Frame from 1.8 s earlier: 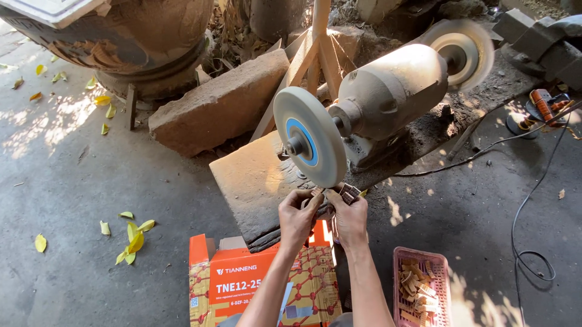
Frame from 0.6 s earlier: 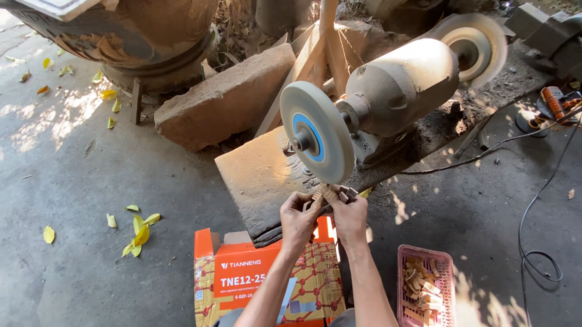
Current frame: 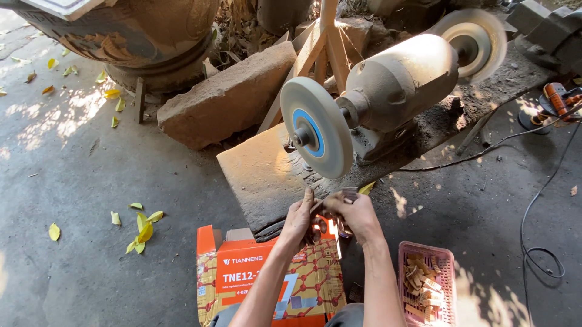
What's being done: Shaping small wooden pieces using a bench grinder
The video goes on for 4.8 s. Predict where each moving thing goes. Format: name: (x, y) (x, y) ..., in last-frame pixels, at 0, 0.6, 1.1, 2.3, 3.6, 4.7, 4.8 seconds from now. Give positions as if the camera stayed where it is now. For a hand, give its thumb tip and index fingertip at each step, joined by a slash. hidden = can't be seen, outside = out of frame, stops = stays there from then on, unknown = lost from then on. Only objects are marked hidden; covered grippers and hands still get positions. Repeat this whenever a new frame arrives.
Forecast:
bunch of small ridged wooden pieces: (331, 205) (355, 187) (367, 188) (347, 188) (361, 190) (341, 190) (345, 190)
left hand: (312, 188)/(323, 205) (318, 187)/(317, 188) (332, 183)/(331, 187) (321, 192)/(315, 193) (326, 184)/(325, 188) (320, 189)/(314, 195) (323, 187)/(317, 194)
right hand: (325, 204)/(330, 202) (331, 183)/(336, 184) (340, 177)/(346, 176) (324, 191)/(325, 186) (334, 180)/(339, 182) (318, 189)/(321, 184) (320, 188)/(323, 183)

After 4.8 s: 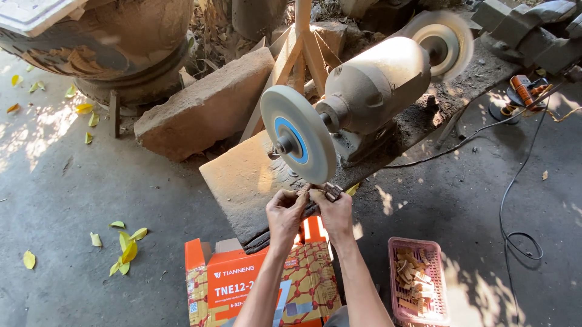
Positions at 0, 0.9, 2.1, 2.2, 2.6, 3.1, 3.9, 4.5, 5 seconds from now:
bunch of small ridged wooden pieces: (331, 192) (312, 218) (326, 190) (326, 189) (339, 189) (338, 190) (324, 197) (343, 190) (331, 190)
left hand: (310, 191)/(304, 198) (299, 196)/(310, 228) (300, 192)/(300, 195) (296, 193)/(295, 195) (312, 190)/(307, 192) (312, 190)/(306, 193) (298, 197)/(295, 192) (309, 189)/(305, 192) (303, 195)/(297, 194)
right hand: (307, 192)/(309, 187) (293, 241)/(298, 232) (304, 186)/(310, 187) (302, 191)/(308, 193) (312, 191)/(317, 179) (308, 192)/(315, 184) (302, 207)/(304, 195) (318, 183)/(325, 181) (304, 190)/(311, 188)

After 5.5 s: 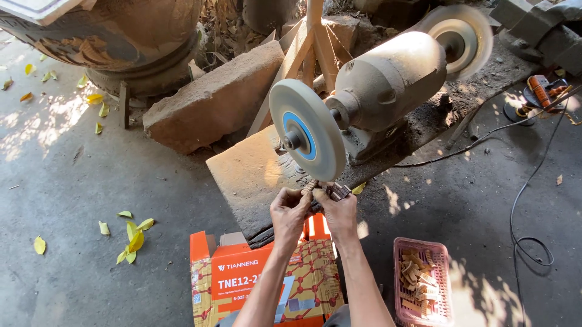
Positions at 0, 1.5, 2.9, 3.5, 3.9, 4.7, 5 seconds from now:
bunch of dark curved wooden pieces: hidden (369, 326) (358, 324) outside outside (318, 268) (281, 269)
left hand: (312, 192)/(306, 193) (258, 271)/(255, 261) (248, 295)/(244, 285) (240, 291)/(236, 283) (238, 304)/(235, 291) (271, 264)/(279, 253) (262, 253)/(278, 253)
right hand: (310, 191)/(317, 187) (405, 325)/(403, 326) (355, 324)/(357, 320) outside outside (312, 282)/(316, 273) (276, 289)/(276, 265)

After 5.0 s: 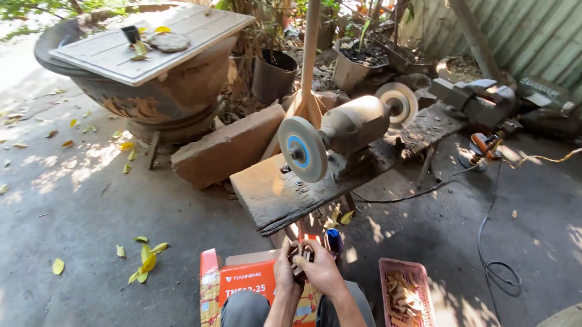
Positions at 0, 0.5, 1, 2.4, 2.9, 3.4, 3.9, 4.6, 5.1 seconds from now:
bunch of dark curved wooden pieces: (299, 257) (315, 259) (322, 258) (322, 205) (307, 203) (321, 204) (321, 203) (321, 207) (310, 204)
left hand: (284, 241)/(297, 244) (306, 242)/(315, 243) (313, 238)/(314, 228) (319, 193)/(318, 195) (304, 196)/(303, 195) (321, 197)/(317, 200) (320, 197)/(317, 200) (315, 202)/(314, 203) (306, 198)/(304, 198)
right hand: (298, 261)/(297, 246) (323, 247)/(320, 237) (361, 231)/(362, 223) (326, 187)/(330, 187) (312, 193)/(315, 194) (324, 196)/(320, 189) (321, 192)/(316, 186) (319, 201)/(322, 194) (310, 193)/(312, 193)

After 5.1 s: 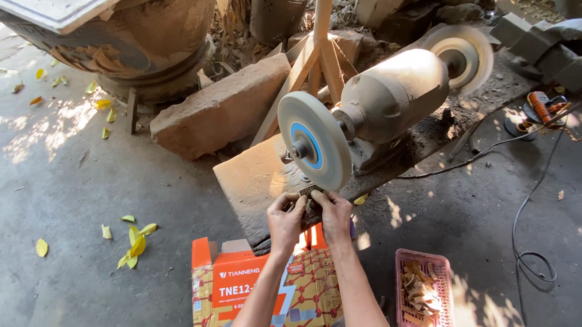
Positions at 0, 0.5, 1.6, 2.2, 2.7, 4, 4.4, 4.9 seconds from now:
bunch of dark curved wooden pieces: (310, 200) (324, 205) (307, 216) (323, 205) (330, 203) (324, 201) (308, 204) (317, 204)
left hand: (305, 197)/(302, 196) (324, 194)/(318, 197) (297, 197)/(304, 207) (320, 205)/(317, 203) (324, 193)/(324, 196) (322, 194)/(320, 196) (317, 208)/(307, 202) (311, 197)/(308, 197)
right hand: (311, 192)/(313, 190) (325, 194)/(320, 184) (318, 210)/(321, 202) (330, 196)/(335, 195) (336, 189)/(338, 190) (325, 191)/(321, 191) (314, 201)/(314, 197) (316, 203)/(318, 200)

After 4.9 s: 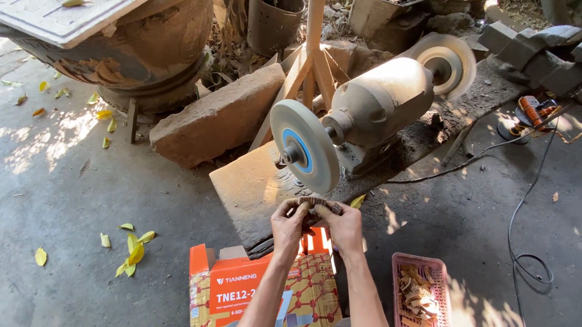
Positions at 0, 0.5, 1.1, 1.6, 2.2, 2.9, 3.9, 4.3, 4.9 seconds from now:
bunch of dark curved wooden pieces: (313, 208) (312, 206) (319, 208) (318, 211) (299, 220) (304, 227) (317, 207) (304, 208) (314, 206)
left hand: (307, 202)/(304, 202) (309, 199)/(308, 202) (316, 200)/(311, 202) (317, 199)/(312, 202) (284, 198)/(296, 210) (292, 207)/(299, 212) (314, 198)/(312, 201) (302, 206)/(297, 202) (314, 207)/(308, 210)
right hand: (311, 208)/(313, 204) (318, 194)/(319, 201) (324, 198)/(320, 192) (322, 196)/(316, 195) (312, 210)/(319, 212) (311, 218)/(318, 221) (323, 196)/(326, 200) (309, 200)/(313, 203) (316, 204)/(314, 203)

